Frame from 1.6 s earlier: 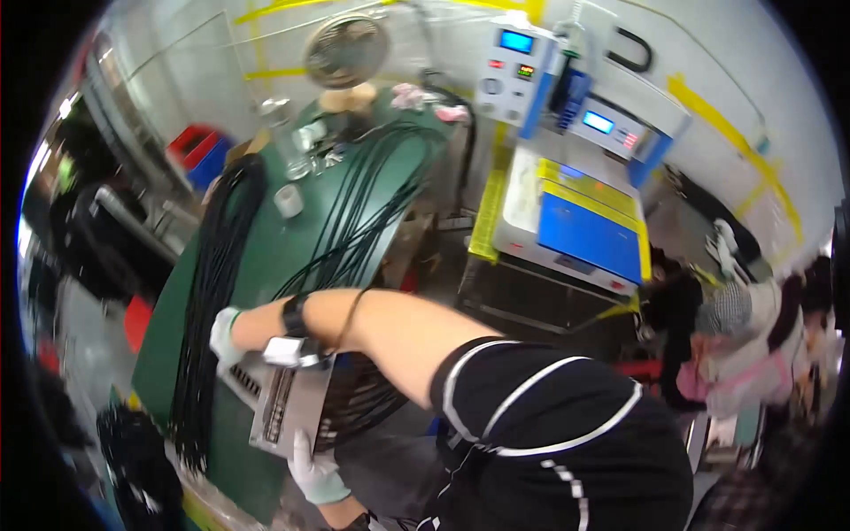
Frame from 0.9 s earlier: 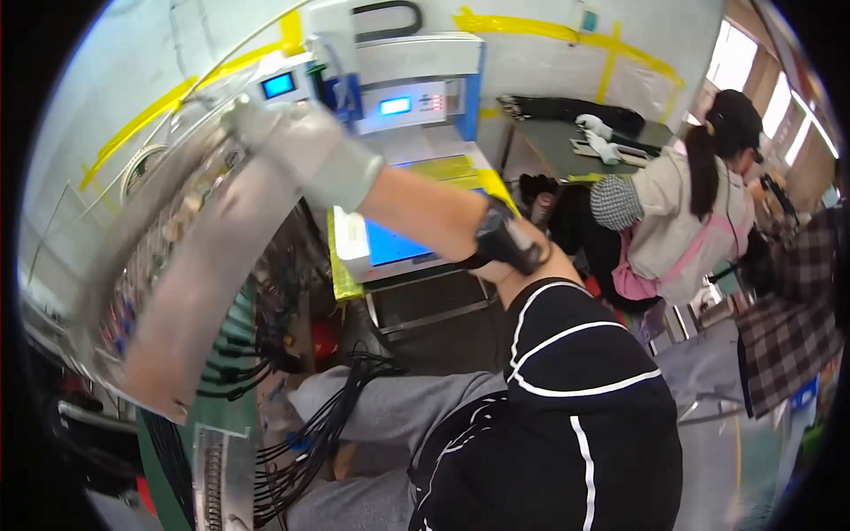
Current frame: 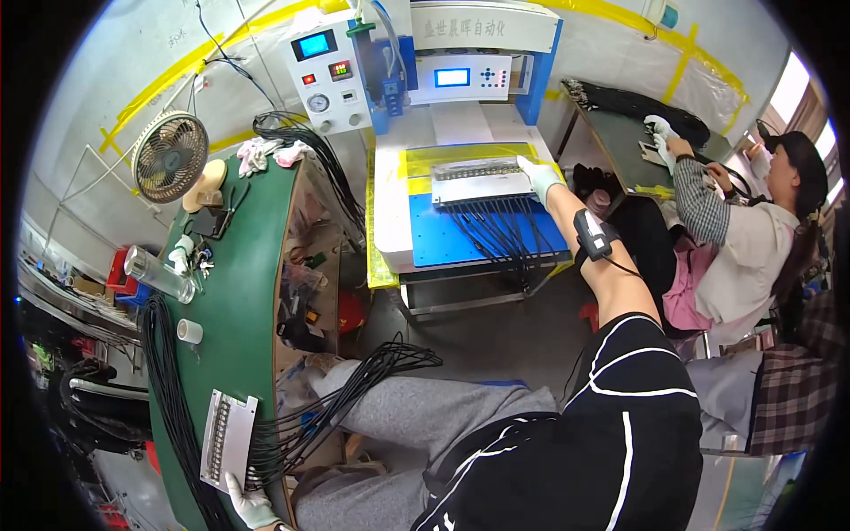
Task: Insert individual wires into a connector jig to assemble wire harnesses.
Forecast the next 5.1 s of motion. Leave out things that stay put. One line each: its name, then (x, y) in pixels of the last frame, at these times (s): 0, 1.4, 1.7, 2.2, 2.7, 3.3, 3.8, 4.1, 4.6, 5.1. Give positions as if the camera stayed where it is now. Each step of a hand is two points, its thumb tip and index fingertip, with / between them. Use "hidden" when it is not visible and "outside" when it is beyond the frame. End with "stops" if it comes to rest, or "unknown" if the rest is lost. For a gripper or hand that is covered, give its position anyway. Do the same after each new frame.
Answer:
hinged metal connector jig: (228, 441) (224, 438) (226, 439) (226, 442) (229, 440) (228, 437) (236, 437) (246, 436) (255, 425) (250, 485)
left hand: (225, 475)/(229, 459) (217, 474)/(235, 471) (219, 471)/(233, 464) (224, 477)/(227, 462) (226, 476)/(229, 460) (226, 474)/(229, 458) (236, 474)/(235, 464) (267, 473)/(243, 469) (286, 458)/(254, 467) outside
right hand: (514, 155)/(519, 169) (559, 209)/(561, 191) (503, 205)/(513, 207) (498, 205)/(509, 205) (501, 211)/(508, 210) (567, 238)/(564, 211) (526, 191)/(527, 172) (300, 316)/(293, 314) (254, 378)/(272, 369) (250, 456)/(244, 458)

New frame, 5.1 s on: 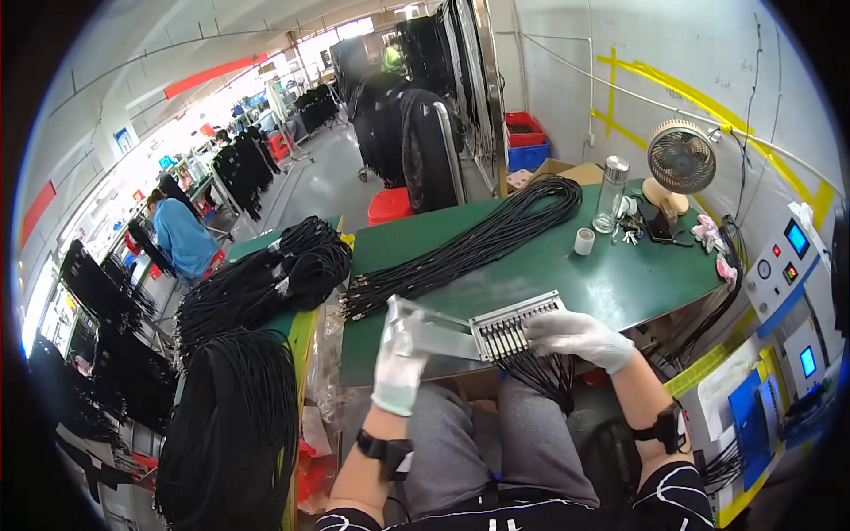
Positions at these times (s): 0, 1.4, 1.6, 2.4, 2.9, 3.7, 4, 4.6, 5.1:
small bunch of black cables: (542, 374) (562, 396) (577, 393) (496, 227) hidden hidden hidden hidden hidden
long bundle of black cables: (471, 248) (471, 248) (471, 248) (471, 248) (441, 275) (448, 277) (463, 266) (457, 258) (470, 251)
left hand: (401, 328)/(404, 303) (473, 365)/(465, 317) (522, 412)/(527, 359) (334, 287)/(356, 295) (384, 321)/(379, 282) (351, 293)/(345, 250) (392, 305)/(393, 255) (342, 315)/(343, 302) (450, 233)/(438, 211)
right hand: (547, 338)/(531, 327) (559, 409)/(543, 417) (570, 400)/(554, 408) (546, 202)/(536, 182) (472, 290)/(445, 240) (473, 286)/(448, 247) (473, 279)/(452, 244) (469, 291)/(464, 265) (580, 258)/(589, 242)

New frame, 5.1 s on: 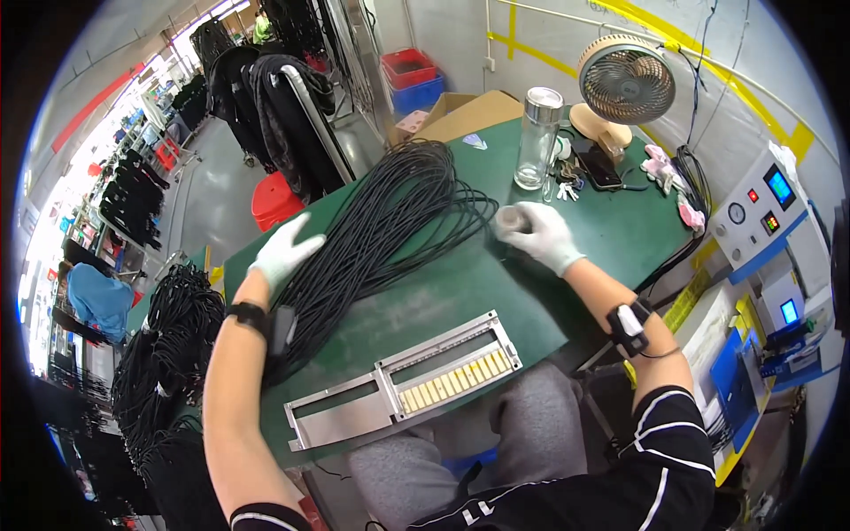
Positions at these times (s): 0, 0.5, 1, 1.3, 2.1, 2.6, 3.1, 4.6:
long bundle of black cables: (359, 246) (386, 251) (376, 301) (371, 299) (372, 302) (370, 300) (377, 300) (369, 315)
small roll of clear wrapping film: (511, 223) (567, 211) (567, 211) (567, 211) (567, 211) (567, 211) (552, 211) (465, 211)
left hand: (321, 243)/(303, 212) (402, 189)/(381, 180) (455, 302)/(432, 225) (459, 309)/(441, 226) (465, 299)/(447, 229) (458, 278)/(439, 228) (486, 271)/(459, 228) (473, 263)/(479, 272)
right hand: (506, 235)/(515, 208) (488, 278)/(488, 246) (499, 253)/(507, 203) (502, 238)/(486, 195) (506, 270)/(466, 206) (501, 246)/(490, 206) (562, 227)/(553, 194) (460, 226)/(464, 209)

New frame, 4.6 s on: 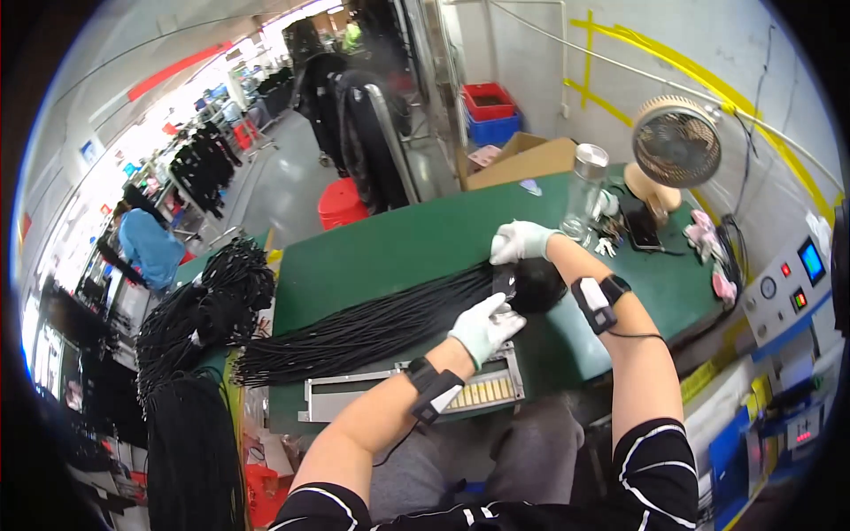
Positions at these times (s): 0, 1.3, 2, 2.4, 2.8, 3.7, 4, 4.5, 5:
long bundle of black cables: (398, 323) (376, 326) (359, 333) (395, 308) (390, 308) (374, 325) (404, 314) (385, 320) (391, 318)
small roll of clear wrapping film: (502, 248) (524, 272) (513, 290) (506, 300) (502, 300) (493, 257) (507, 243) (509, 260) (497, 265)
left hand: (499, 295)/(503, 305) (497, 290)/(503, 296) (478, 287)/(483, 298) (476, 261)/(483, 262) (482, 261)/(489, 269) (501, 291)/(503, 293) (502, 299)/(502, 300) (500, 298)/(510, 293) (518, 308)/(523, 286)
right hand: (495, 261)/(502, 246) (518, 261)/(510, 276) (532, 258)/(521, 263) (514, 319)/(515, 309) (515, 309)/(502, 294) (494, 279)/(488, 249) (486, 262)/(485, 231) (503, 254)/(502, 250) (499, 284)/(491, 272)

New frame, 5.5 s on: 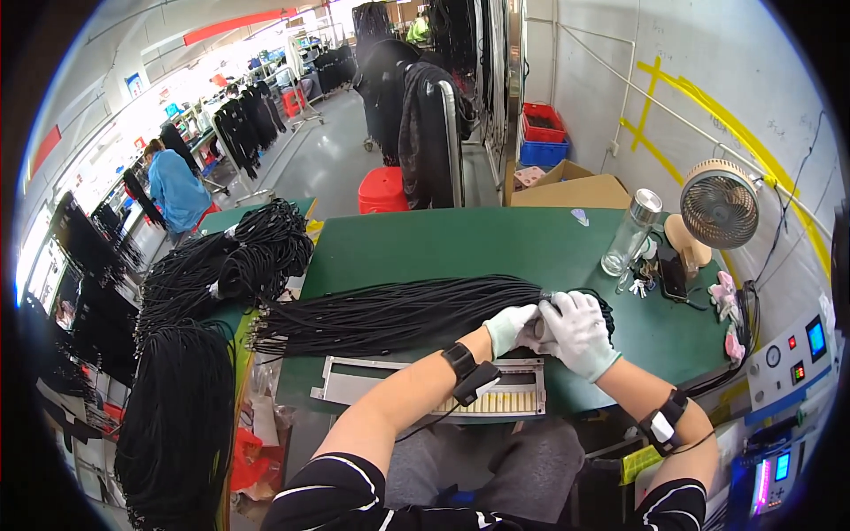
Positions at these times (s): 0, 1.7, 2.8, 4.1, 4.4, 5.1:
hinged metal connector jig: (432, 385) (432, 385) (432, 385) (432, 385) (432, 385) (413, 387)
long bundle of black cables: (432, 313) (384, 292) (467, 307) (252, 199) (164, 206) (196, 274)
small roll of clear wrapping film: (535, 335) hidden (645, 307) (638, 325) stops
left hand: (539, 304)/(554, 315) (481, 311)/(481, 303) (516, 361)/(523, 326) (135, 243)/(188, 207) (164, 292)/(165, 265) (339, 381)/(338, 356)
right hand: (545, 346)/(547, 308) (485, 305)/(507, 279) (620, 323)/(627, 312) (597, 153)/(562, 96) (212, 201)/(212, 180) (414, 368)/(415, 321)

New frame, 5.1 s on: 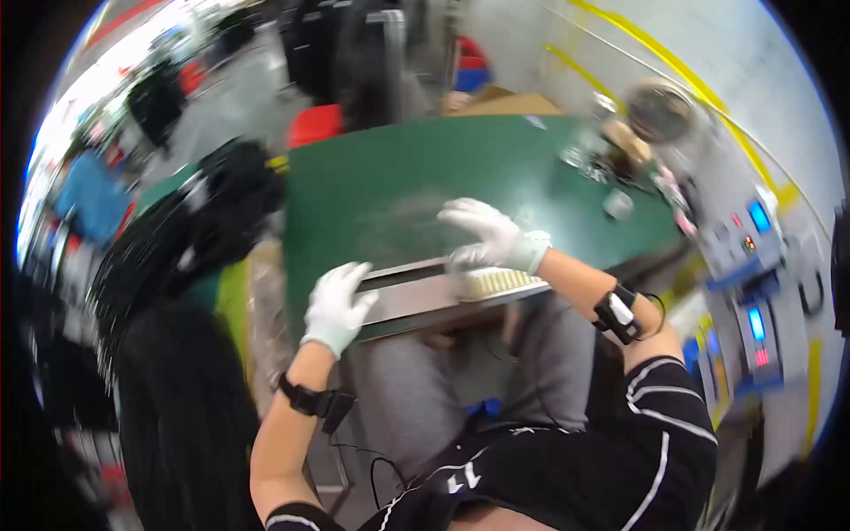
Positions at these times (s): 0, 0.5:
hinged metal connector jig: (438, 287) (402, 279)
left hand: (368, 295)/(361, 268) (369, 323)/(348, 321)

